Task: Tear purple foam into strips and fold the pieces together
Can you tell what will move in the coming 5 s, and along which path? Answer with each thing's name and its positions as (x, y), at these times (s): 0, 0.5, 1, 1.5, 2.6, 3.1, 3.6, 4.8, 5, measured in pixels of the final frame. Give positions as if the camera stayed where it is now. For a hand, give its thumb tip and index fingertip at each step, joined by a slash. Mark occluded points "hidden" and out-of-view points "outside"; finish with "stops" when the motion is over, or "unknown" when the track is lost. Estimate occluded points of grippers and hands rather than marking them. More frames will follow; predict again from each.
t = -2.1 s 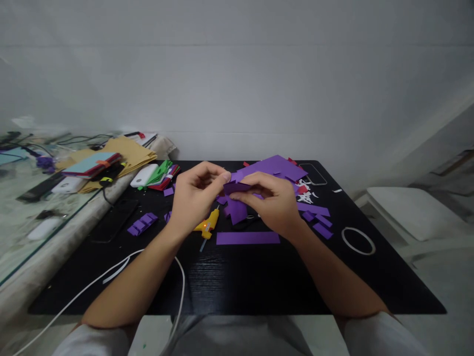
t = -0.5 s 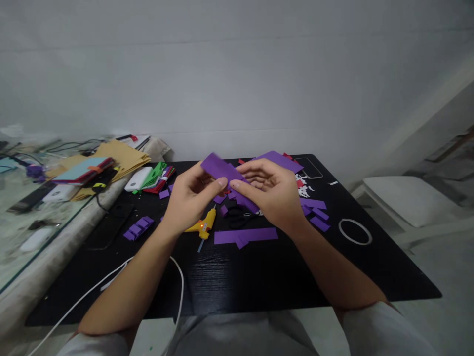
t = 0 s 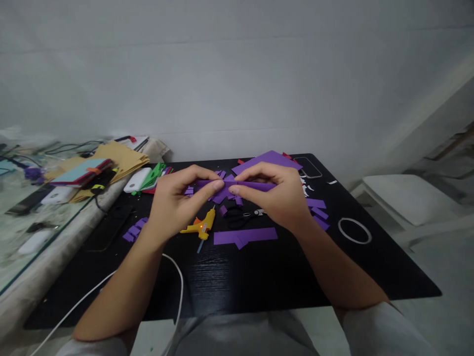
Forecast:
folded purple foam strips: (228, 184) (245, 181) (244, 174) (232, 179) (227, 182) (225, 178) (226, 178) (227, 183) (224, 184)
left hand: (222, 183)/(221, 183) (221, 186)/(219, 191) (225, 182)/(221, 187) (227, 184)/(222, 187) (225, 186)/(218, 192) (222, 180)/(216, 186) (223, 180)/(217, 185) (221, 184)/(215, 190) (224, 186)/(221, 189)
right hand: (229, 187)/(234, 181) (232, 179)/(250, 161) (232, 178)/(246, 159) (225, 187)/(246, 165) (226, 187)/(237, 187) (228, 186)/(232, 188) (232, 184)/(234, 191) (226, 184)/(232, 187) (226, 184)/(230, 189)

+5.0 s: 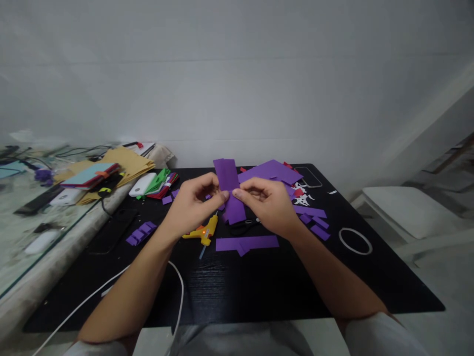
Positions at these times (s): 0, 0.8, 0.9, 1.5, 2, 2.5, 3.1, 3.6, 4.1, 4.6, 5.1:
folded purple foam strips: (230, 191) (234, 182) (233, 182) (232, 174) (232, 174) (230, 179) (239, 189) (233, 193) (232, 196) (233, 198) (233, 202)
left hand: (230, 192)/(226, 196) (231, 190)/(226, 183) (231, 188)/(225, 184) (233, 191)/(227, 190) (234, 187)/(222, 185) (230, 190)/(213, 156) (234, 196)/(231, 180) (232, 190)/(231, 176) (230, 187)/(229, 184) (230, 188)/(229, 188) (229, 192)/(229, 191)
right hand: (231, 191)/(235, 196) (235, 185)/(238, 188) (234, 187)/(236, 185) (235, 191)/(237, 187) (234, 190)/(244, 184) (236, 191)/(238, 181) (236, 186)/(241, 174) (235, 187)/(238, 178) (233, 189)/(235, 182) (234, 188)/(236, 187) (234, 191)/(235, 191)

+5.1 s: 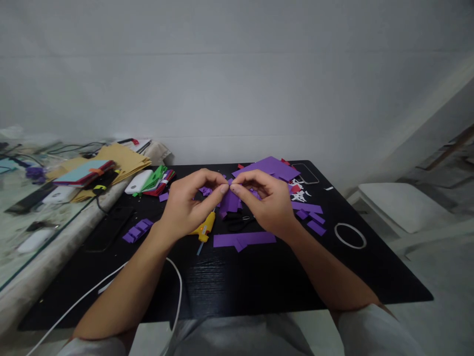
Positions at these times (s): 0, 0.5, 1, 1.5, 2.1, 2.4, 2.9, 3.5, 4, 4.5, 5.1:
folded purple foam strips: (230, 198) (230, 201) (228, 201) (228, 199) (228, 199) (229, 199) (231, 198) (231, 199) (216, 195) (232, 202) (230, 197)
left hand: (226, 188)/(226, 187) (227, 190)/(226, 193) (225, 189)/(224, 190) (228, 186)/(225, 188) (230, 185)/(226, 186) (230, 186)/(228, 186) (230, 185)/(226, 186) (230, 188)/(228, 187) (218, 180)/(214, 182) (230, 189)/(228, 191) (225, 184)/(223, 186)
right hand: (231, 187)/(232, 187) (232, 190)/(232, 192) (235, 188)/(235, 190) (233, 185)/(232, 188) (231, 187)/(231, 187) (235, 185)/(232, 190) (236, 185)/(234, 190) (236, 187)/(234, 191) (255, 179)/(257, 186) (236, 186)/(235, 190) (229, 188)/(234, 191)

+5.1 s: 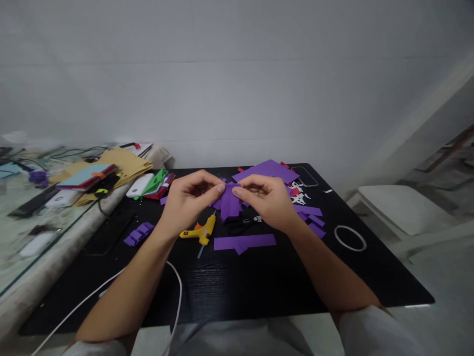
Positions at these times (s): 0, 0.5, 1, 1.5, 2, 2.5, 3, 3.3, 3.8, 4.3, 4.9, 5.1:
folded purple foam strips: (230, 200) (230, 203) (244, 190) (231, 200) (228, 199) (232, 187) (236, 209) (236, 231) (239, 233) (242, 244) (240, 237) (240, 234)
left hand: (226, 187)/(224, 189) (228, 190)/(226, 195) (208, 179)/(205, 182) (223, 187)/(223, 187) (221, 183)/(219, 186) (224, 187)/(221, 178) (232, 208)/(223, 200) (232, 230)/(228, 229) (230, 230)/(230, 220) (236, 237)/(236, 233) stops
right hand: (229, 191)/(235, 193) (229, 194)/(232, 197) (240, 183)/(246, 188) (230, 191)/(236, 194) (235, 193)/(227, 178) (231, 185)/(239, 178) (236, 207)/(239, 202) (236, 234)/(238, 223) (240, 234)/(243, 224) (242, 236)/(242, 232) (241, 229)/(247, 228) (241, 231)/(247, 226)

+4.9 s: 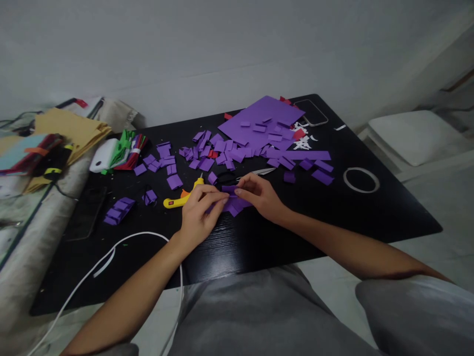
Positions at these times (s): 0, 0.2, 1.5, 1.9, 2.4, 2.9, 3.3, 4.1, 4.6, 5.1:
left hand: (224, 198)/(229, 196) (227, 200)/(230, 196) (228, 196)/(216, 190) (230, 196)/(219, 192) (229, 195)/(216, 194) (230, 196)/(217, 193) (230, 196)/(217, 193) (229, 197)/(220, 189) (229, 197)/(219, 190) (230, 198)/(223, 200)
right hand: (233, 191)/(240, 189) (233, 194)/(241, 186) (231, 204)/(237, 189) (231, 202)/(238, 188) (233, 198)/(235, 190) (232, 200)/(233, 195) (228, 199)/(232, 199) stops

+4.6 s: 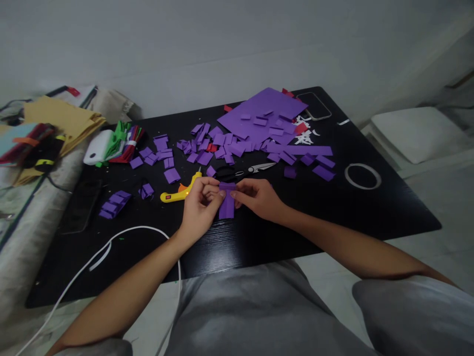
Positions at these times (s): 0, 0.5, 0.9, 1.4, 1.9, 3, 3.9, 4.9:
left hand: (227, 192)/(218, 185) (229, 193)/(222, 195) (229, 192)/(222, 202) (229, 192)/(221, 202) (227, 193)/(223, 200) (230, 193)/(220, 201) (227, 194)/(224, 189) (228, 196)/(219, 189)

